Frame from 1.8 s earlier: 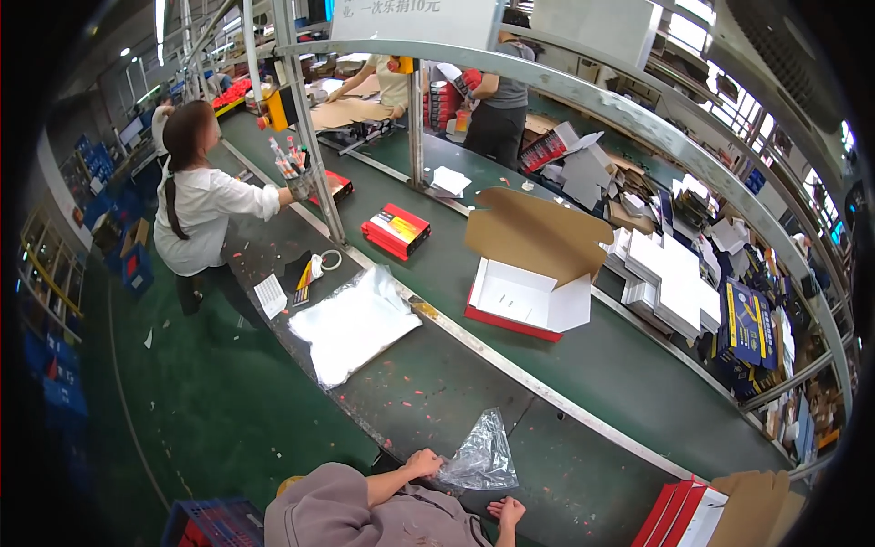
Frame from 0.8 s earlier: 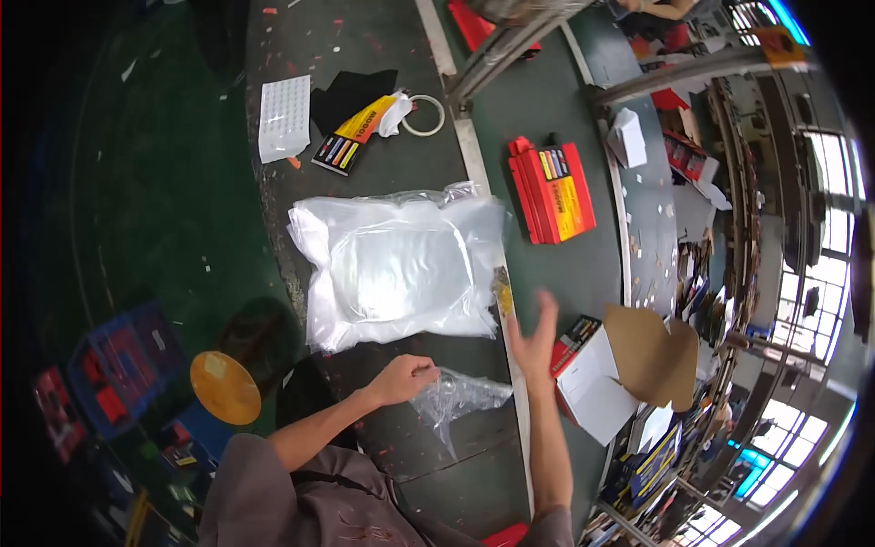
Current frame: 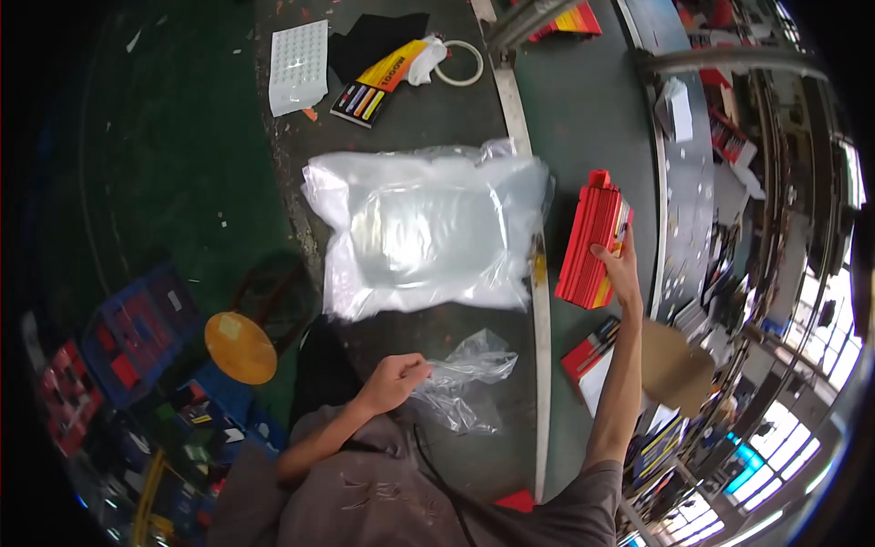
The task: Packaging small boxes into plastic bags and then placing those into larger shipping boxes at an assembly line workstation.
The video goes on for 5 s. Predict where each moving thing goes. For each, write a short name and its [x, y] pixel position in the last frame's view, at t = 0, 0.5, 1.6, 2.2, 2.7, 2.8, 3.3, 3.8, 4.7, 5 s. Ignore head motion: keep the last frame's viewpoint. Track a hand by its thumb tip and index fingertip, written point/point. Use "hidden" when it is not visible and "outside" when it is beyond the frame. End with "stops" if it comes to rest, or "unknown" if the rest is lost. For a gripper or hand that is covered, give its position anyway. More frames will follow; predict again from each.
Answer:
clear plastic bag: [465, 383] [424, 484] [470, 507] [463, 423] [464, 488] [451, 480] [443, 475] [436, 478] stops
red power inverter with yellow label: [595, 245] [485, 439] [486, 493] [454, 427] [464, 485] [452, 478] [448, 470] stops
left hand: [423, 368]/[419, 378] [407, 518]/[401, 508] [478, 492]/[474, 486] [480, 392]/[464, 397] [484, 463]/[468, 462] [472, 454]/[459, 454] [460, 445]/[460, 449] [445, 455]/[445, 452] [450, 462]/[442, 462] [438, 472]/[432, 471]
right hand: [595, 246]/[615, 216] [469, 427]/[517, 428] [511, 509]/[505, 510] [508, 428]/[502, 423] [489, 499]/[485, 494] [478, 489]/[471, 486] [465, 488]/[462, 479] [457, 496]/[457, 484] [447, 482]/[447, 483] [452, 479]/[451, 479]

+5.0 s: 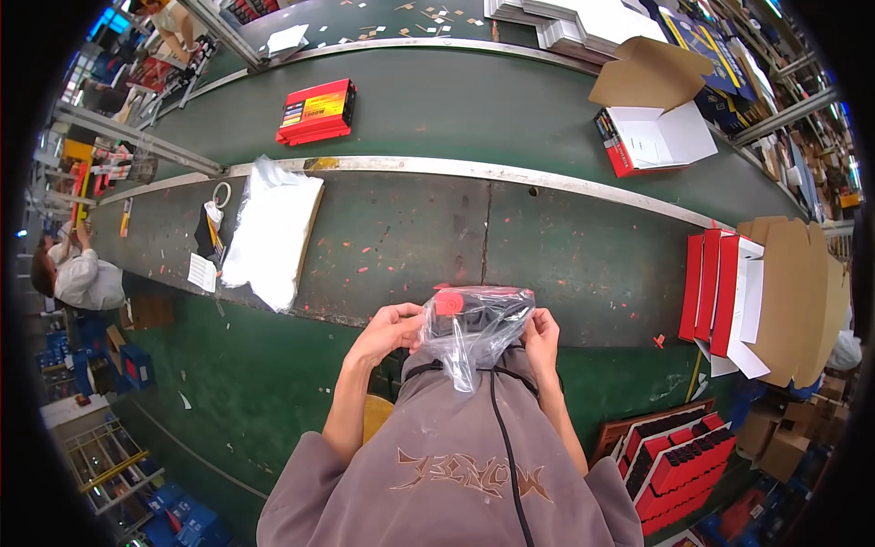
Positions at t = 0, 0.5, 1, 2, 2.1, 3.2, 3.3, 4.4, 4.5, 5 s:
clear plastic bag: [473, 328] [474, 314] [477, 316] [480, 302] [480, 303] [481, 304] [479, 304] [477, 321] [498, 314] [497, 274]
red power inverter with yellow label: [481, 312] [481, 304] [481, 308] [488, 303] [488, 303] [488, 307] [488, 307] [475, 324] [492, 319] [489, 283]
left hand: [425, 315]/[427, 321] [424, 275]/[426, 289] [430, 283]/[426, 296] [436, 264]/[432, 272] [438, 265]/[433, 271] [449, 252]/[443, 263] [447, 252]/[441, 264] [454, 260]/[453, 257] [459, 257]/[460, 257] [479, 242]/[473, 244]
right hand: [525, 315]/[524, 317] [535, 301]/[530, 312] [538, 289]/[538, 304] [529, 308]/[524, 310] [529, 308]/[524, 311] [529, 313]/[526, 318] [528, 313]/[526, 318] [505, 329]/[511, 332] [513, 325]/[525, 319] [533, 288]/[526, 280]

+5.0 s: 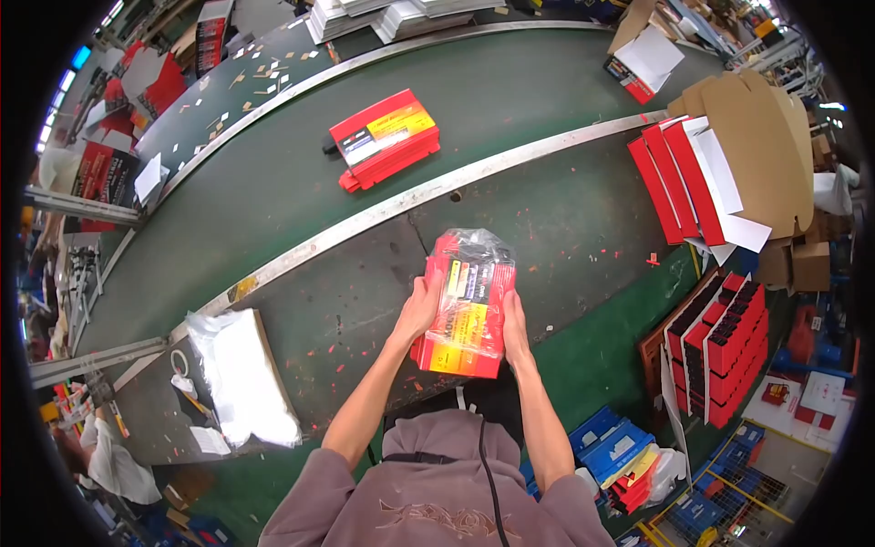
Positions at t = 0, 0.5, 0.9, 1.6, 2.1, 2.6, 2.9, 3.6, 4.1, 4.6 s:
clear plastic bag: [469, 297] [504, 346] [531, 325] [531, 313] [526, 296] [504, 294] [532, 272] [477, 376] [455, 331] [509, 247]
red power inverter with yellow label: [466, 309] [506, 354] [534, 332] [533, 320] [529, 304] [512, 300] [540, 278] [483, 382] [460, 337] [513, 248]
open red and white box with brown lid: [643, 63] [643, 63] [643, 63] [643, 63] [643, 63] [630, 23] [629, 32] [538, 145] [497, 246] [496, 244]
left hand: [434, 279]/[429, 279] [518, 379]/[474, 353] [526, 351]/[517, 353] [543, 338]/[520, 324] [547, 306]/[522, 311] [547, 261]/[531, 275] [564, 238]/[545, 246] [496, 433]/[483, 413] [489, 402]/[469, 378] [430, 301]/[408, 297]
right hand: [512, 292]/[500, 284] [550, 338]/[539, 342] [578, 299]/[577, 295] [585, 322]/[582, 323] [623, 50]/[627, 52] [656, 71]/[661, 61] [641, 71]/[647, 69] [517, 182]/[529, 164] [547, 329]/[536, 297] [548, 223]/[547, 200]

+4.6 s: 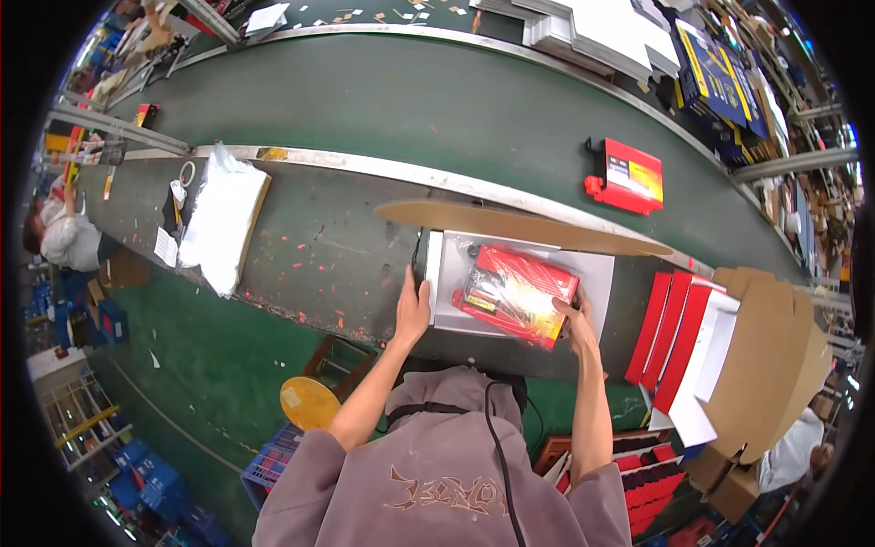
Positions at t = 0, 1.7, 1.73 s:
clear plastic bag: [514, 291] [528, 135] [528, 135]
red power inverter with yellow label: [517, 294] [529, 136] [529, 136]
open red and white box with brown lid: [506, 283] [528, 137] [528, 137]
left hand: [427, 287]/[413, 271] [471, 239]/[475, 239] [472, 244]/[476, 245]
right hand: [554, 299]/[568, 281] [671, 231]/[663, 175] [670, 230]/[660, 176]

